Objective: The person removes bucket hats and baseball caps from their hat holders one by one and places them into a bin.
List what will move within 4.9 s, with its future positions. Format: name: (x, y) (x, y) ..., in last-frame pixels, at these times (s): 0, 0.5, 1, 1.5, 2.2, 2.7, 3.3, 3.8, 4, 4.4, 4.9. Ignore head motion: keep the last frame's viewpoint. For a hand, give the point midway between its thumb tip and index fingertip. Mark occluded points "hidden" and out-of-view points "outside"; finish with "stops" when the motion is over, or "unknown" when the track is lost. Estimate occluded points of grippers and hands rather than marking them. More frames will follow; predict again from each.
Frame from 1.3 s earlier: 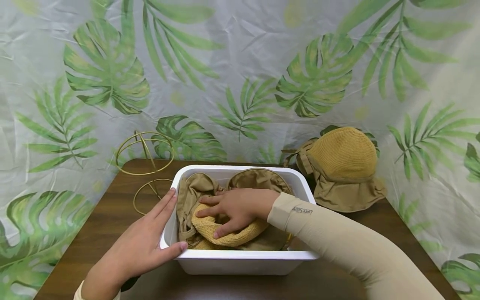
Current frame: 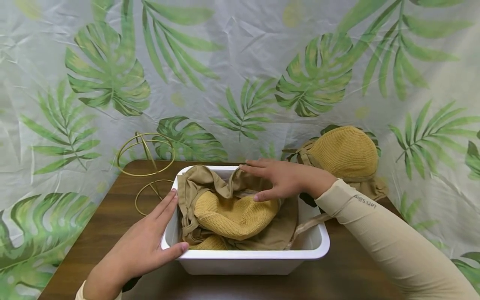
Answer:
right hand: (250, 182) (242, 211) (239, 212) (250, 186) (298, 151) (325, 142) (352, 132) (355, 127) (351, 130) stops

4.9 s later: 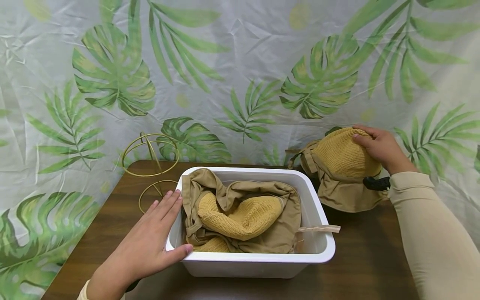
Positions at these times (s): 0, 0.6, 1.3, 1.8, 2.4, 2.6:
yellow woven bucket hat with khaki brim and bow: (346, 166) (344, 165) (352, 160) (359, 149) (346, 132) (342, 128)
right hand: (354, 130) (357, 130) (368, 120) (380, 107) (367, 87) (365, 80)

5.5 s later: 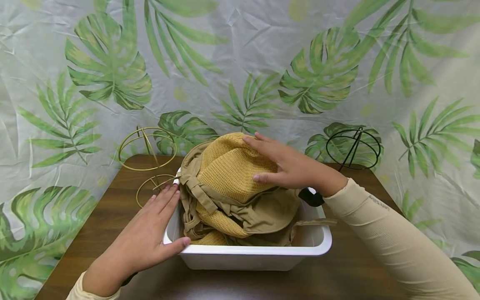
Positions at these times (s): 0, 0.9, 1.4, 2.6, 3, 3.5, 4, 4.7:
yellow woven bucket hat with khaki brim and bow: (238, 182) (236, 185) (235, 189) hidden (233, 194) (234, 195) (233, 198) (231, 205)
right hand: (251, 158) (241, 167) (236, 180) unknown

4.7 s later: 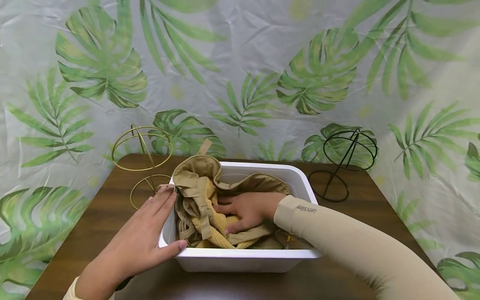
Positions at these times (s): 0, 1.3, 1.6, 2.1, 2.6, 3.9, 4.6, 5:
yellow woven bucket hat with khaki brim and bow: (228, 207) (229, 202) (229, 203) (231, 208) (232, 211) (235, 214) (236, 212) (238, 207)
right hand: (222, 217) (198, 175) (195, 179) (196, 191) (198, 197) (196, 208) (198, 204) (224, 177)

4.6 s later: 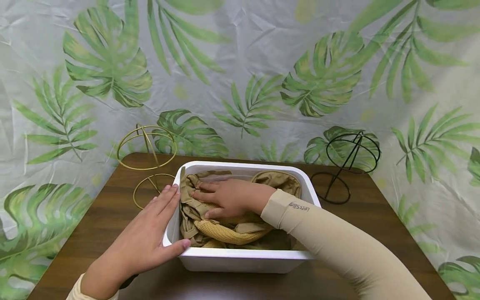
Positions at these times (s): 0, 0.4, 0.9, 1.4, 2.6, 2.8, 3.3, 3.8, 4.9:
right hand: (201, 204) (227, 178) (285, 172) (284, 185) (258, 202) (271, 201) (302, 217) (302, 189) (232, 188)

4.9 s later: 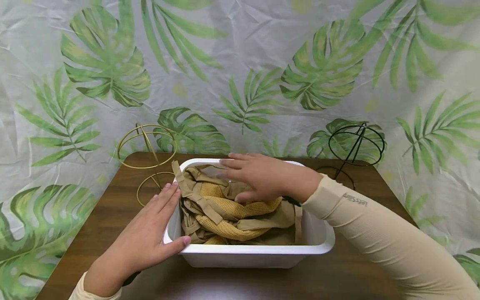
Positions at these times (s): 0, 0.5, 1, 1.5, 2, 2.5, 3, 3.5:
right hand: (231, 184) (198, 212) (203, 215) (208, 201) (260, 166) (191, 180) (197, 191) (195, 205)

